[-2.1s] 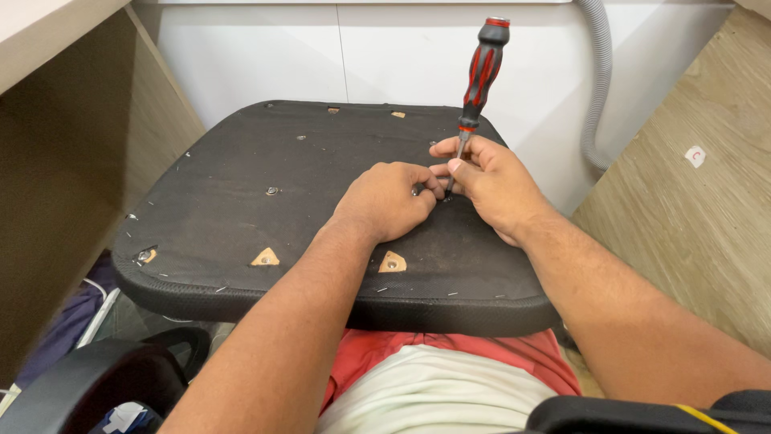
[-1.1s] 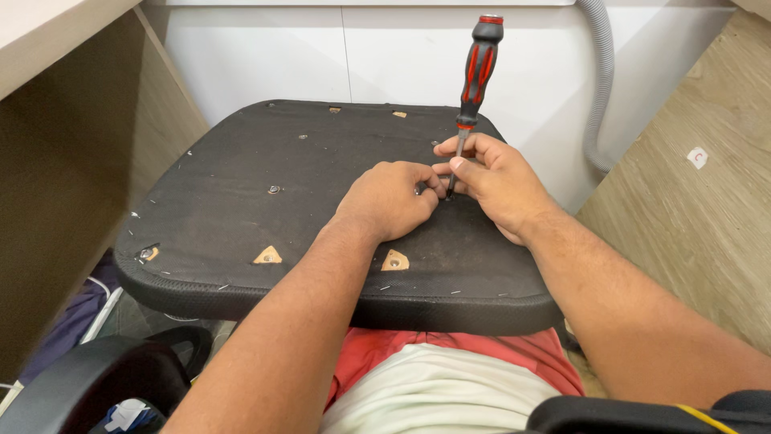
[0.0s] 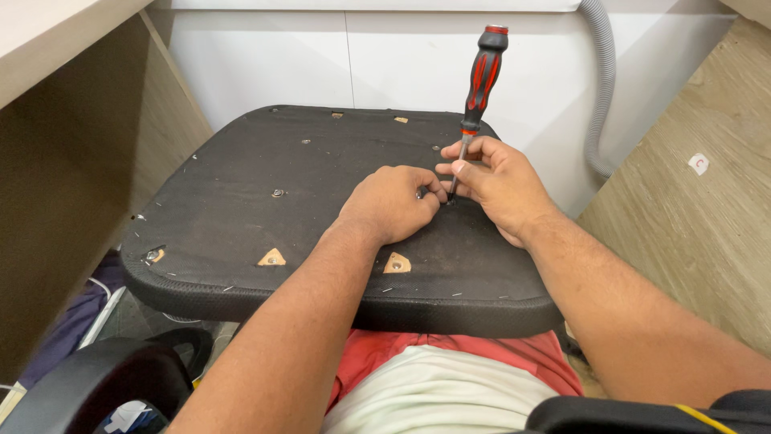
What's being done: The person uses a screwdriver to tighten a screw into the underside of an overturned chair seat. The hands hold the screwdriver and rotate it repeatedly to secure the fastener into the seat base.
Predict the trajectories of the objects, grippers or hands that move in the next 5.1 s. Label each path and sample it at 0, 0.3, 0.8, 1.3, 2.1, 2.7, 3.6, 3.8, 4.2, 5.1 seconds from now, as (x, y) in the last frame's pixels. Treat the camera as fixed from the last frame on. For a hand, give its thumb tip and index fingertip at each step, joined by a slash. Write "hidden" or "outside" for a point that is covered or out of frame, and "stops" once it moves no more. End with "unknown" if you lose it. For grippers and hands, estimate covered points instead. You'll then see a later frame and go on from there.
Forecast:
red and black screwdriver: (475, 110) (478, 110) (460, 109) (466, 107) (470, 106) (483, 109) (469, 112) (458, 111) (471, 114) (461, 110)

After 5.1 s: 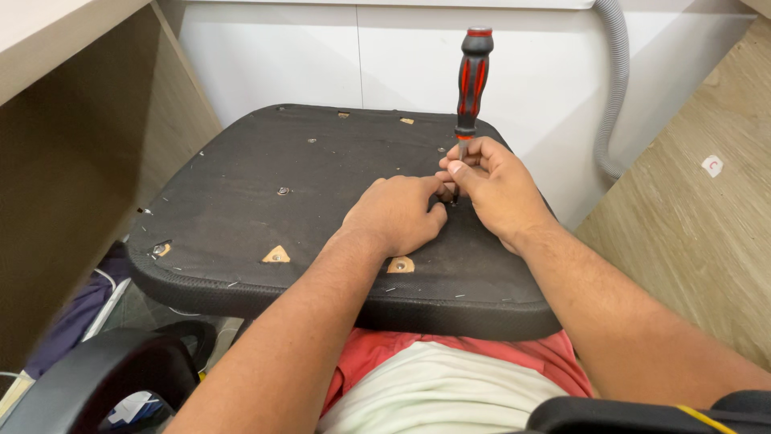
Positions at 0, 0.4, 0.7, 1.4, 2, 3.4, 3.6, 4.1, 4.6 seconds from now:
red and black screwdriver: (467, 112) (484, 114) (473, 113) (467, 112) (464, 113) (463, 112) (460, 111) (471, 111) (480, 112)

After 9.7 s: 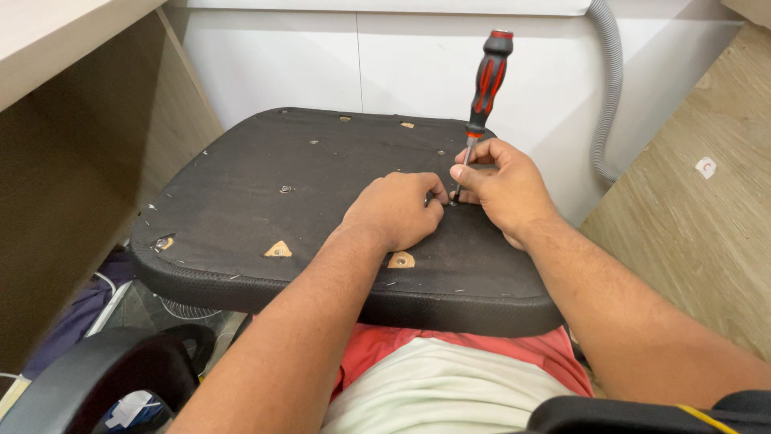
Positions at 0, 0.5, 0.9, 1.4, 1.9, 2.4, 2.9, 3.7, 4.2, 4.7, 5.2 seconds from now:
red and black screwdriver: (479, 112) (479, 112) (466, 112) (461, 116) (483, 117) (473, 114) (459, 114) (477, 114) (475, 114) (467, 112) (496, 99)
right hand: (457, 169)/(460, 164) (456, 166)/(451, 165) (454, 171)/(448, 163) (450, 175)/(450, 169) (458, 166)/(449, 164) (455, 168)/(443, 165) (452, 171)/(448, 168) (455, 171)/(457, 165) (453, 174)/(449, 162) (453, 174)/(463, 164) (463, 158)/(471, 147)

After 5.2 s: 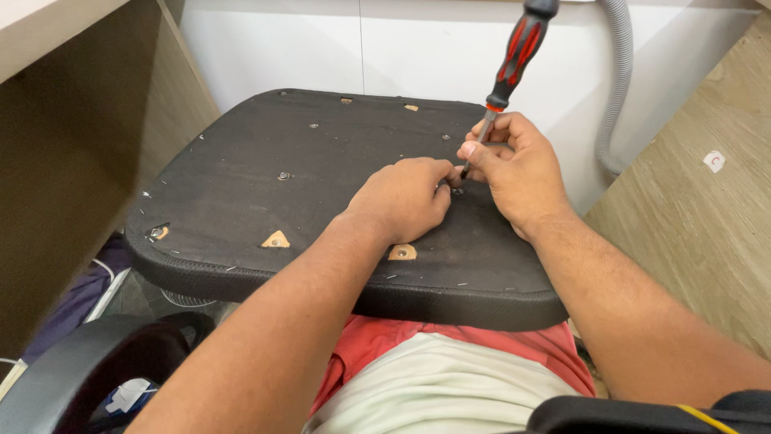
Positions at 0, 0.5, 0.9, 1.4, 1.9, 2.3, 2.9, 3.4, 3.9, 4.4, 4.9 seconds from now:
red and black screwdriver: (504, 86) (512, 85) (513, 87) (520, 87) (514, 89) (527, 91) (538, 94) (531, 92) (507, 96) (511, 97) (523, 95)
left hand: (442, 189)/(448, 187) (459, 189)/(447, 177) (464, 178)/(465, 174) (468, 191)/(465, 173) (467, 186)/(449, 195) (467, 189)/(455, 187) (472, 184)/(450, 193) (445, 152)/(427, 171) (452, 194)/(450, 187) (445, 167)/(452, 153) (463, 174)/(467, 163)
right hand: (468, 147)/(477, 136) (474, 143)/(482, 133) (480, 139)/(486, 135) (483, 138)/(489, 132) (478, 146)/(485, 137) (482, 145)/(487, 136) (491, 140)/(495, 132) (484, 140)/(488, 132) (472, 149)/(474, 141) (472, 149)/(475, 141) (482, 146)/(483, 138)

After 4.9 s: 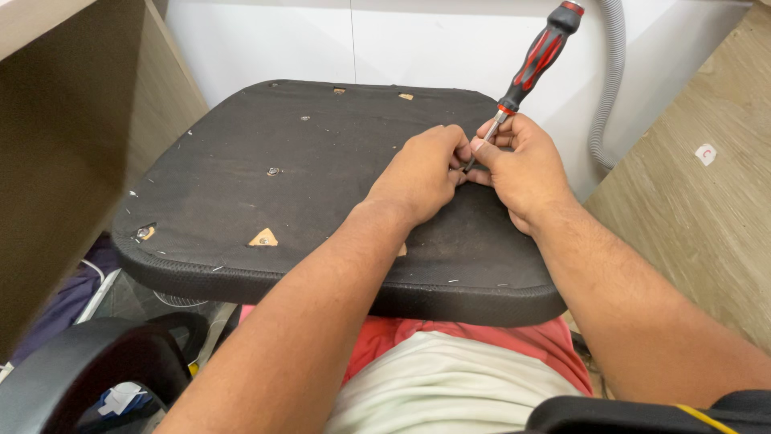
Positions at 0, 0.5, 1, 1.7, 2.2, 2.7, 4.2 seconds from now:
red and black screwdriver: (518, 90) (502, 89) (491, 97) (481, 88) (469, 89) (468, 92) (475, 91)
left hand: (458, 171)/(462, 160) (460, 182)/(439, 177) (454, 183)/(443, 186) (456, 185)/(447, 184) (450, 183)/(447, 185) (453, 185)/(443, 181) (446, 178)/(433, 185)
right hand: (477, 142)/(478, 134) (463, 143)/(466, 134) (462, 151)/(459, 145) (456, 140)/(453, 140) (457, 141)/(451, 143) (453, 148)/(452, 146) (452, 152)/(448, 146)

